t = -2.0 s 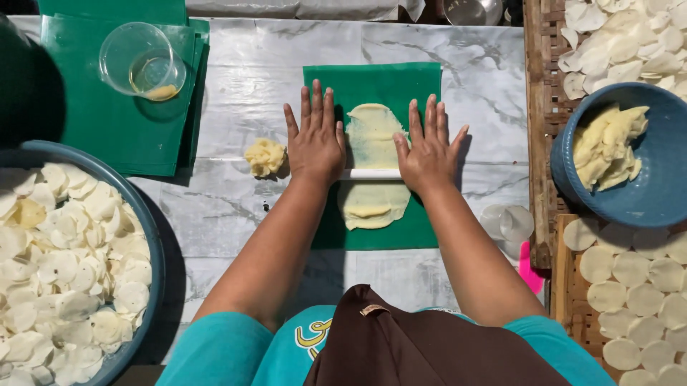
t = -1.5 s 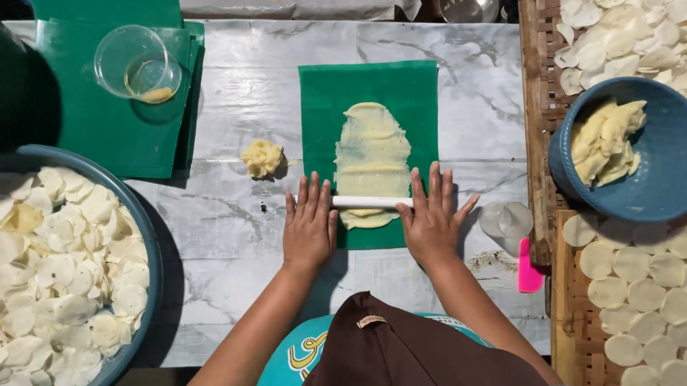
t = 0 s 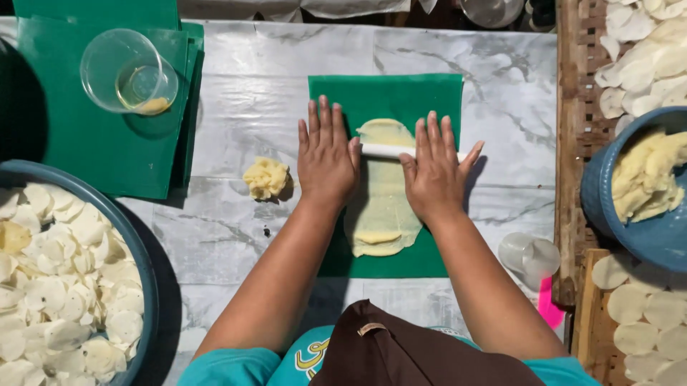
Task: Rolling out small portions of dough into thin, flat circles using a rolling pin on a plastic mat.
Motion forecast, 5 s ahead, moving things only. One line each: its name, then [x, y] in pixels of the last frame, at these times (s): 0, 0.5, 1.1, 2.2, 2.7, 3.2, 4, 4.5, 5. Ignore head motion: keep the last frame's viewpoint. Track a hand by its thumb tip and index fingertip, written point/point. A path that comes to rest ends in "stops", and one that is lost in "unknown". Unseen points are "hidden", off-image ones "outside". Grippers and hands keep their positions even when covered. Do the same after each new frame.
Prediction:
white rolling pin: [386, 151] [379, 125] [371, 120] [387, 244] [387, 253] [384, 256] [381, 265] [383, 244] [381, 293]
left hand: [357, 139]/[336, 104] [349, 80]/[329, 43] [351, 117]/[348, 109] [357, 239]/[348, 204] [354, 253]/[348, 217] [358, 217]/[347, 181] [330, 265]/[342, 250] [352, 207]/[335, 168] [346, 304]/[337, 269]
right hand: [402, 154]/[420, 122] [400, 85]/[413, 53] [418, 139]/[413, 123] [415, 240]/[429, 207] [411, 264]/[426, 227] [410, 218]/[421, 187] [427, 274]/[416, 261] [409, 211]/[421, 178] [413, 303]/[413, 279]

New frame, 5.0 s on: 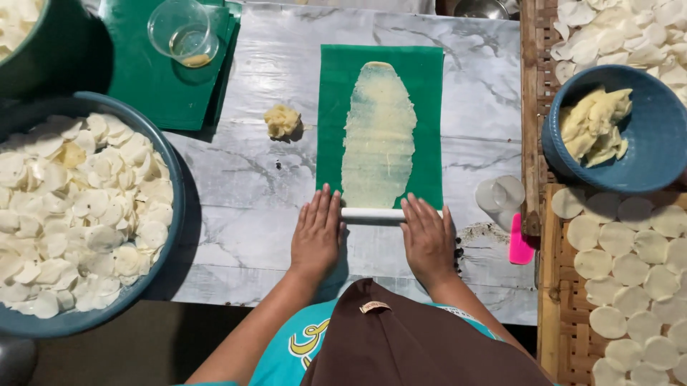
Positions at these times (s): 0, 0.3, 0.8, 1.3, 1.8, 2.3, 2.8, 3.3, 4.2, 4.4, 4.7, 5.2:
white rolling pin: [375, 214] [375, 232] [391, 202] [360, 125] [410, 120] [343, 133] [344, 120] [343, 128] [348, 147] [346, 125] [346, 134] [350, 154]
small portion of yellow dough: [281, 120] [281, 120] [281, 120] [290, 116] [310, 122] [331, 128] [333, 128] [335, 129] stops
left hand: [344, 225]/[337, 193] [338, 240]/[343, 218] [272, 164]/[253, 138] [307, 121]/[293, 96] [373, 149]/[346, 108] [303, 107]/[286, 74] [314, 97]/[299, 72] [314, 101]/[302, 72] [315, 148]/[304, 123] [312, 100]/[300, 76] [312, 118]/[301, 93] [303, 153]/[311, 142]
right hand: [401, 224]/[402, 200] [405, 241]/[409, 227] [413, 225]/[426, 213] [379, 165]/[384, 157] [415, 167]/[421, 160] [368, 147]/[364, 128] [362, 109]/[382, 109] [364, 107]/[380, 79] [360, 148]/[375, 118] [355, 100]/[374, 75] [355, 121]/[366, 92] [375, 164]/[363, 146]

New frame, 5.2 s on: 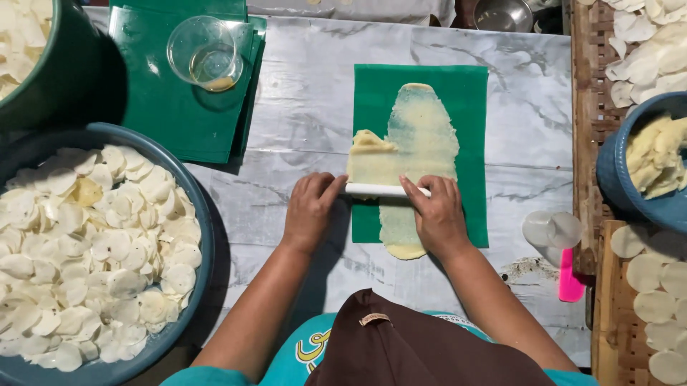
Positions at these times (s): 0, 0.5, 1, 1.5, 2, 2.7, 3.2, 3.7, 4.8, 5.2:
white rolling pin: [386, 191] [382, 194] [381, 205] [382, 201] [384, 225] [387, 194] [392, 175] [391, 202] [390, 250] [395, 207]
small portion of yellow dough: [371, 166] [370, 171] [370, 175] [371, 179] [372, 181] [371, 180] [374, 186] [374, 186] [371, 194] [371, 190]
left hand: [336, 191]/[345, 179] [346, 197]/[338, 167] [344, 184]/[335, 155] [345, 176]/[334, 148] [348, 231]/[338, 199] [344, 197]/[342, 182] [355, 129]/[339, 102] [351, 187]/[340, 156] [345, 254]/[345, 232] [342, 213]/[342, 191]
right hand: [413, 200]/[401, 182] [392, 201]/[405, 165] [392, 186]/[397, 155] [393, 177]/[400, 147] [396, 230]/[403, 197] [416, 204]/[407, 191] [410, 131]/[424, 106] [413, 191]/[414, 158] [415, 257]/[414, 231] [420, 225]/[420, 199]

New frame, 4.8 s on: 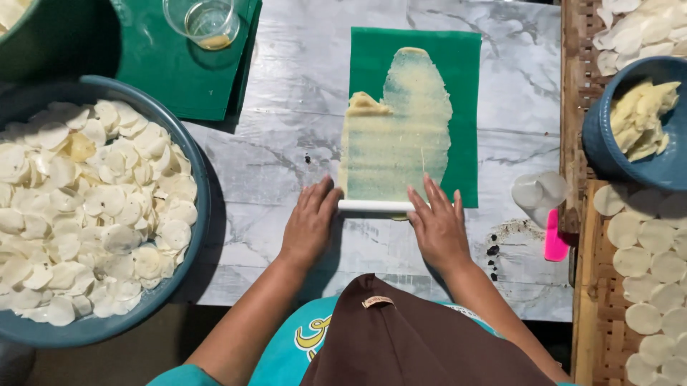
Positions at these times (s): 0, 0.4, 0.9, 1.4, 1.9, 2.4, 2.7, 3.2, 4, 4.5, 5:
white rolling pin: [384, 207] [389, 165] [388, 121] [386, 116] [386, 105] [385, 90] [387, 115] [387, 84] [387, 114] [385, 146] [386, 91]
small portion of yellow dough: [366, 152] [366, 149] [368, 149] [367, 146] [364, 145] [366, 143] [365, 143] [367, 139] stops
left hand: [339, 211]/[340, 189] [337, 171]/[338, 148] [351, 85]/[341, 53] [350, 68]/[336, 37] [343, 64]/[332, 29] [341, 61]/[330, 30] [341, 109]/[330, 80] [344, 44]/[330, 16] [347, 61]/[332, 25] [342, 151]/[346, 125] [347, 83]/[339, 56]
right hand: [408, 214]/[408, 189] [414, 183]/[414, 157] [398, 102]/[418, 69] [396, 92]/[417, 58] [402, 121]/[398, 96] [390, 79]/[410, 49] [388, 139]/[404, 106] [391, 62]/[408, 33] [403, 77]/[421, 49] [404, 160]/[402, 138] [392, 95]/[415, 62]

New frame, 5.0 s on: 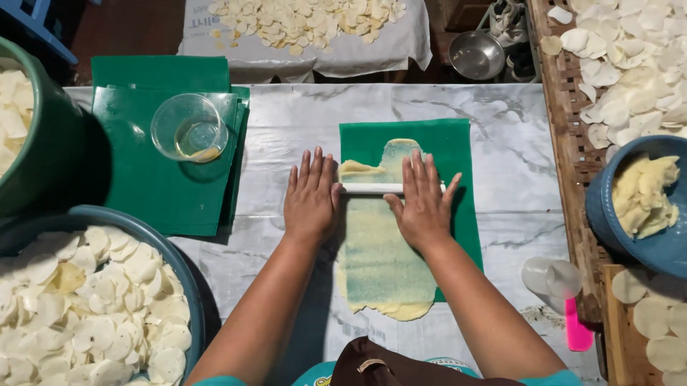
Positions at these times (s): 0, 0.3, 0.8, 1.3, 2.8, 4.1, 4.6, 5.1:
white rolling pin: [380, 189] [376, 159] [373, 151] [369, 131] [391, 164] [368, 133] [387, 190] [379, 155]
small portion of yellow dough: [364, 234] [364, 230] [363, 225] [358, 224] [358, 229] [358, 229] [360, 223] [358, 220]
left hand: [339, 184]/[330, 158] [335, 128]/[321, 102] [333, 150]/[320, 121] [327, 103]/[310, 92] [324, 142]/[320, 116] [338, 139]/[327, 120] [339, 195]/[340, 182] [335, 131]/[325, 104]
right hand: [386, 193]/[406, 160] [378, 132]/[393, 105] [374, 158]/[386, 129] [382, 146]/[382, 128] [406, 174]/[400, 157] [371, 118]/[374, 108] [401, 210]/[401, 172] [381, 128]/[390, 97]

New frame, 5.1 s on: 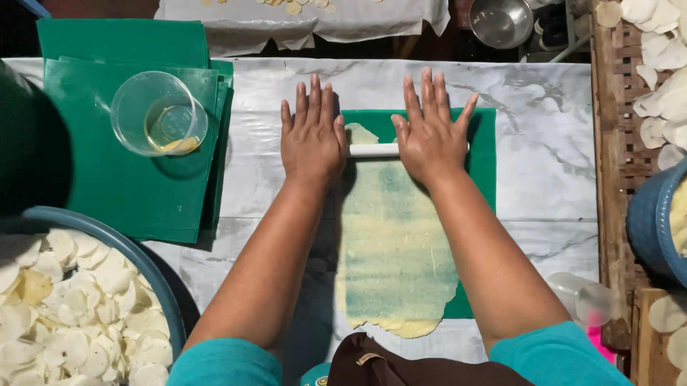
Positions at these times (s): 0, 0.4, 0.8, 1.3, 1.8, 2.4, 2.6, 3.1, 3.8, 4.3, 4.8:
white rolling pin: [391, 149] [384, 124] [389, 118] [414, 262] [423, 295] [421, 324] [417, 323] [414, 325] [415, 328] stops
left hand: [340, 119]/[328, 84] [326, 61]/[305, 32] [296, 55]/[282, 25] [359, 207]/[337, 171] [375, 289]/[363, 251] [365, 326]/[367, 302] [363, 325]/[365, 304] [361, 335]/[364, 309] [362, 337]/[365, 311] stops
right hand: [395, 116]/[407, 77] [393, 63]/[416, 26] [410, 126]/[404, 114] [421, 267]/[419, 236] [430, 293]/[449, 262] [522, 326]/[519, 321] outside [663, 229]/outside outside outside outside

